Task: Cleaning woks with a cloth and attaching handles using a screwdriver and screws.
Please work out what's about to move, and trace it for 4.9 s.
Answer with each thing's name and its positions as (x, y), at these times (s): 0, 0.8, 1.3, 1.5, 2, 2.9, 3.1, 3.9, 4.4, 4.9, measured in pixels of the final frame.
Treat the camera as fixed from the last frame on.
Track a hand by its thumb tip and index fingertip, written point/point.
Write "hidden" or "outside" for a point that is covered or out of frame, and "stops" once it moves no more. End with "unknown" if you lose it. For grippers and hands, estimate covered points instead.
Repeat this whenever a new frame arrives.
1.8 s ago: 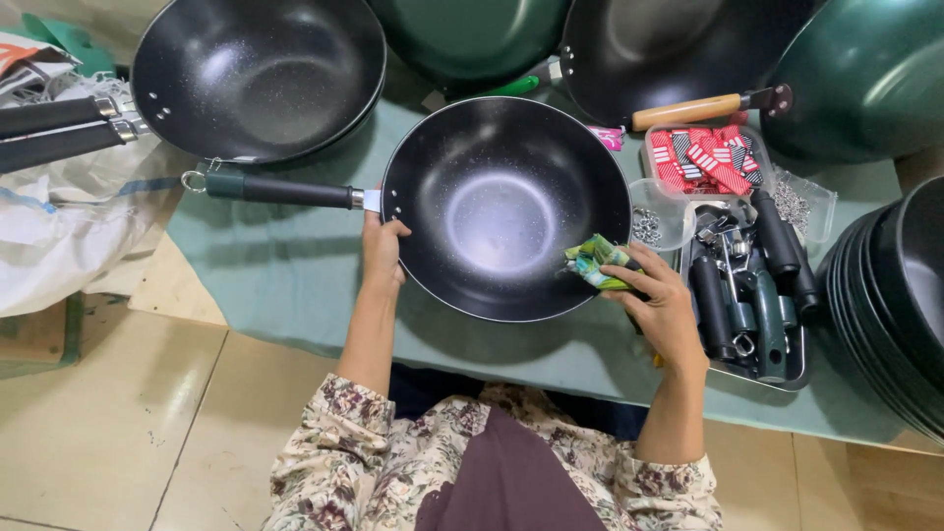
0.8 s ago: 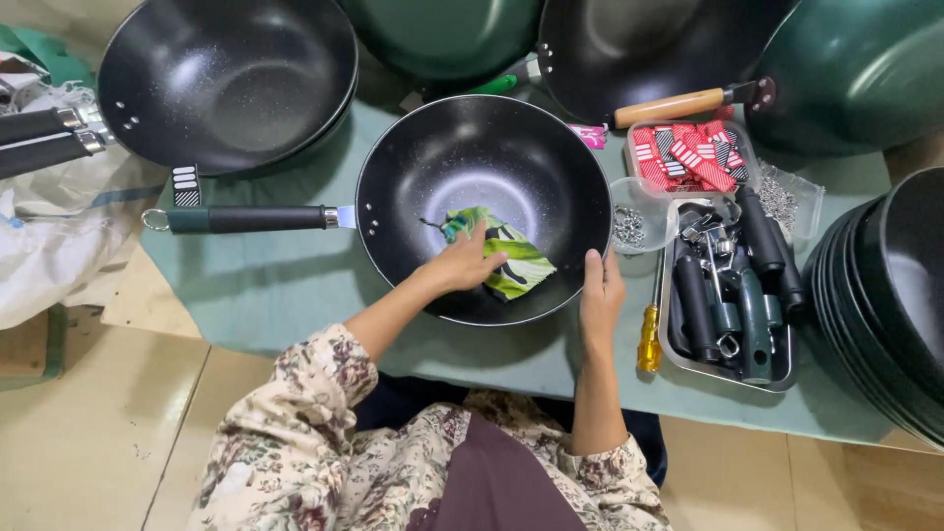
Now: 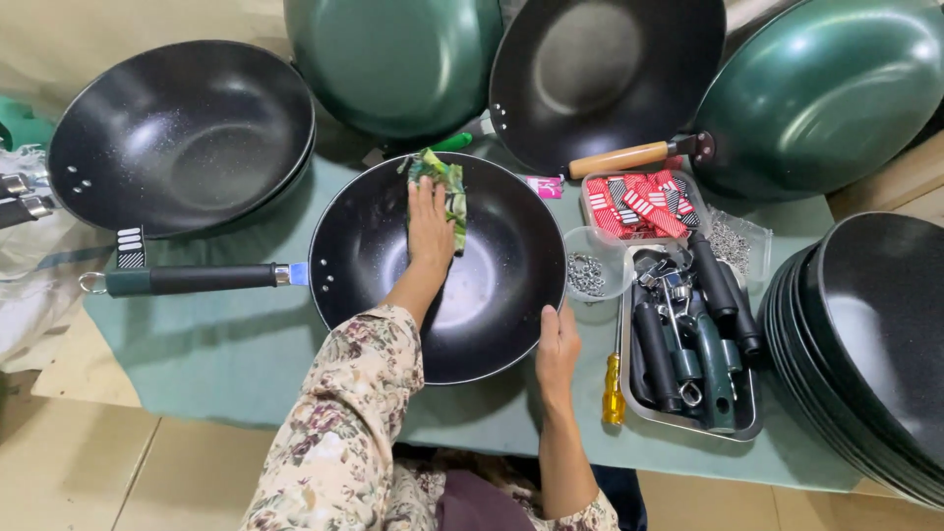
black wok with black and green handle: (438, 268) (437, 267) (435, 268) (438, 262) (429, 269) (428, 271) (438, 273) (440, 241) (437, 216) (446, 218)
green patterned cloth: (440, 195) (388, 260) (368, 271) (402, 315) (388, 326) (200, 256) (242, 267) (334, 279) (349, 174) (500, 201)
left hand: (457, 220)/(443, 188) (417, 296)/(396, 274) (387, 302)/(368, 258) (421, 335)/(392, 317) (241, 279)/(260, 300) (179, 283)/(237, 260) (230, 271)/(246, 259) (358, 325)/(354, 304) (361, 311)/(359, 312) (368, 322)/(361, 338)
right hand: (548, 305)/(551, 284) (547, 308)/(547, 288) (544, 309)/(546, 289) (547, 309)/(553, 290) (394, 317)/(390, 280) (217, 286)/(165, 267) (307, 293)/(259, 274) (371, 319)/(340, 295) (357, 213)/(340, 179) (511, 237)/(494, 220)

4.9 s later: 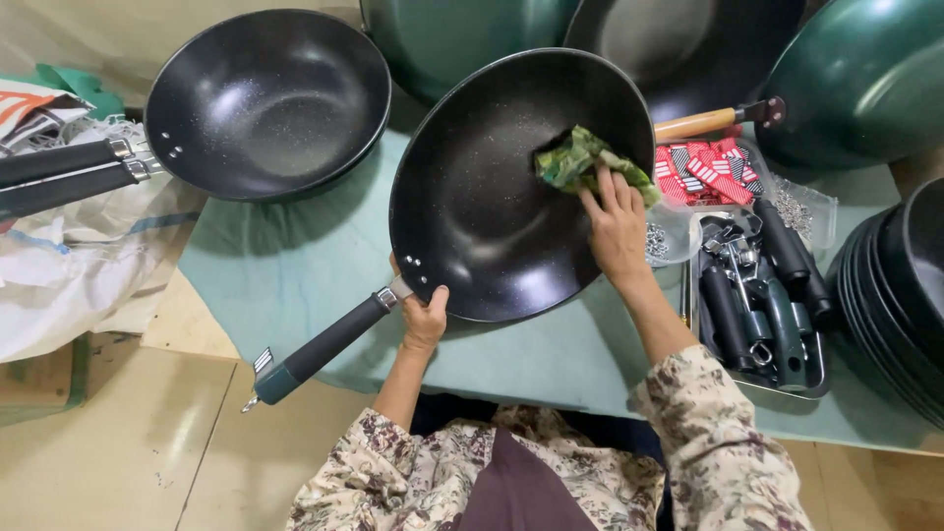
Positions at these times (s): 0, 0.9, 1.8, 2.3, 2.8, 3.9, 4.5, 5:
black wok with black and green handle: (521, 186) (501, 181) (526, 185) (534, 181) stops
green patterned cloth: (590, 164) (536, 233) (587, 116) (448, 189) (445, 167) (518, 149) (515, 207) (573, 215)
left hand: (446, 286)/(440, 301) (437, 283)/(435, 294) (460, 276)/(451, 285) (460, 266)/(452, 276) (461, 277)/(454, 289) (460, 273)/(443, 263) (456, 279)/(445, 290) (458, 279)/(437, 277)
right hand: (594, 201)/(578, 184) (521, 273)/(523, 251) (555, 148)/(580, 123) (443, 230)/(436, 204) (427, 219)/(429, 184) (501, 189)/(498, 161) (499, 252)/(501, 219) (556, 259)/(559, 233)

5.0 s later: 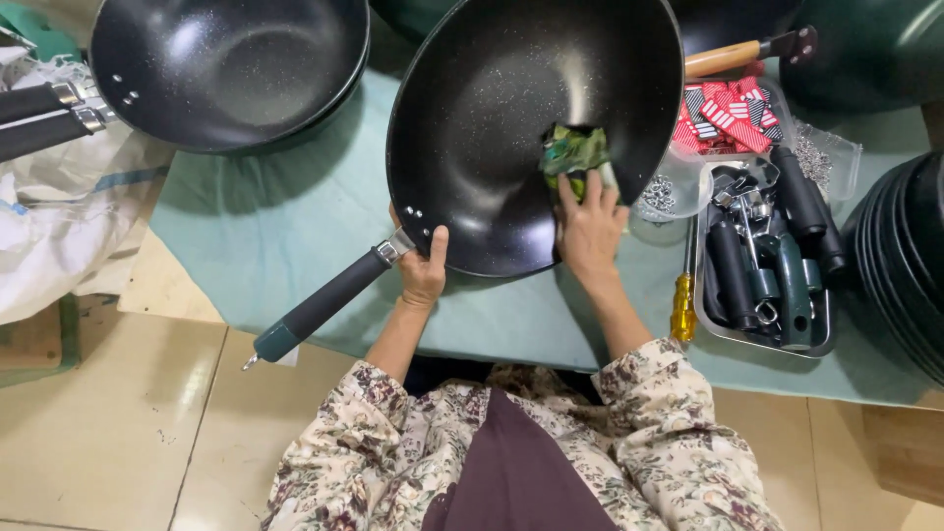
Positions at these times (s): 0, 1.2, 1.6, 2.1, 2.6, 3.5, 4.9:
black wok with black and green handle: (534, 125) (525, 129) (528, 118) (520, 117) (513, 119) (524, 120) (521, 121)
green patterned cloth: (577, 158) outside (424, 115) (436, 154) (483, 188) (408, 159) (574, 102)
left hand: (451, 230)/(428, 228) (443, 229)/(415, 201) (434, 216)/(435, 232) (440, 223)/(435, 251) (433, 231)/(427, 226) (434, 241)/(437, 253) (432, 231)/(432, 252)
right hand: (557, 207)/(560, 178) outside (420, 152)/(403, 126) (429, 198)/(414, 166) (499, 233)/(474, 202) (418, 226)/(398, 186) (586, 160)/(575, 128)

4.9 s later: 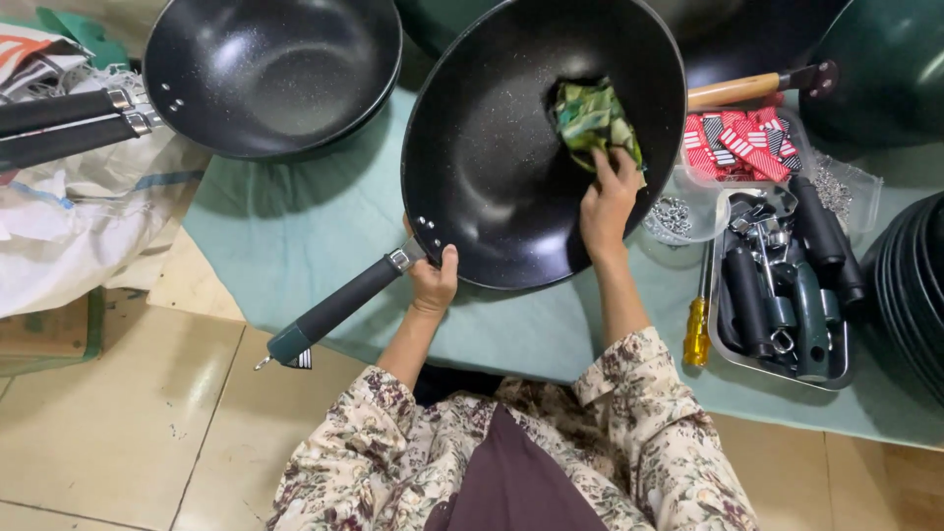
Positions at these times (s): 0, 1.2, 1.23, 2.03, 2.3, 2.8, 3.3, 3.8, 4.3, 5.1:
black wok with black and green handle: (543, 140) (525, 134) (526, 134) (487, 179) (418, 117) (290, 37) (300, 61) (289, 55) (256, 66) (256, 66)
green patterned cloth: (594, 124) (656, 263) (655, 263) (652, 282) stops
left hand: (451, 241)/(449, 261) (448, 231)/(450, 250) (448, 232)/(449, 251) (389, 260)/(383, 289) (293, 196)/(284, 184) (185, 132)/(113, 88) (195, 132)/(162, 98) (190, 120)/(156, 100) (374, 116)/(384, 80) outside/(930, 243)
right hand: (604, 180)/(594, 148) (658, 305)/(647, 291) (658, 306)/(647, 293) (577, 268)/(578, 255) (529, 227)/(530, 213) (384, 113)/(385, 98) (366, 99)/(384, 82) (365, 94)/(398, 79) (536, 131)/(541, 102) outside

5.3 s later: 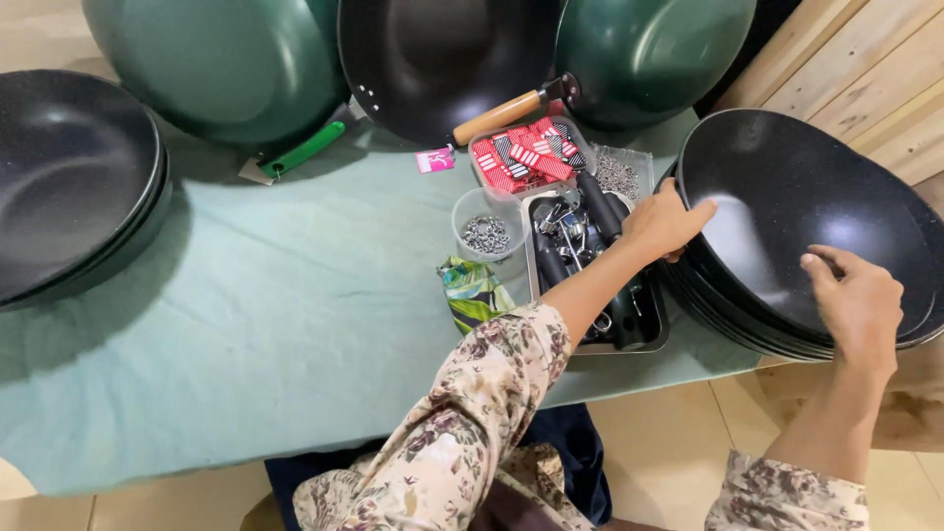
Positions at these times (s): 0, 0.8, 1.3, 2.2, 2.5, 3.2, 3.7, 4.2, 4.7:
handleless wok, green outside and black inside: (814, 224) (807, 175) (546, 223) (385, 287) (347, 302) (268, 257) (276, 249) (317, 277) (331, 255)
left hand: (709, 202)/(671, 188) (673, 164)/(663, 99) (410, 278)/(392, 186) (317, 348)/(290, 321) (384, 407)/(381, 382) (168, 365)/(200, 374) (138, 322)/(199, 307) (208, 307)/(241, 303) (232, 282)/(254, 275)
right hand: (810, 261)/(812, 254) (865, 257)/(891, 240) (695, 229)/(733, 170) (521, 250)/(510, 173) (508, 244)/(483, 157) (426, 196)/(422, 168) (432, 278)/(433, 258) (422, 307)/(444, 272) (424, 313)/(450, 268)

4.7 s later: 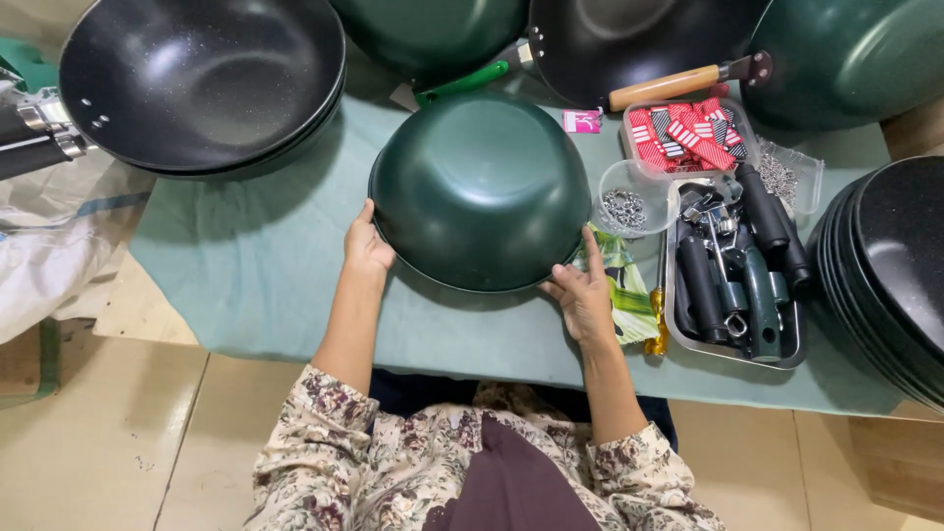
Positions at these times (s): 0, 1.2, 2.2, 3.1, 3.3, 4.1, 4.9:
green patterned cloth: (625, 289) (592, 292) (483, 356) (501, 342) (485, 338) (497, 319) (512, 310)
left hand: (368, 197)/(387, 196) (431, 281)/(417, 257) (432, 274)/(419, 253) (436, 275)/(424, 253) (436, 275)/(423, 255) (427, 275)/(422, 251) (424, 274)/(424, 255)
right hand: (556, 268)/(588, 231) (576, 331)/(597, 289) (520, 303)/(514, 310) (542, 318)/(533, 302) (528, 314)/(526, 297) (509, 319)/(539, 294) (544, 311)/(531, 289)

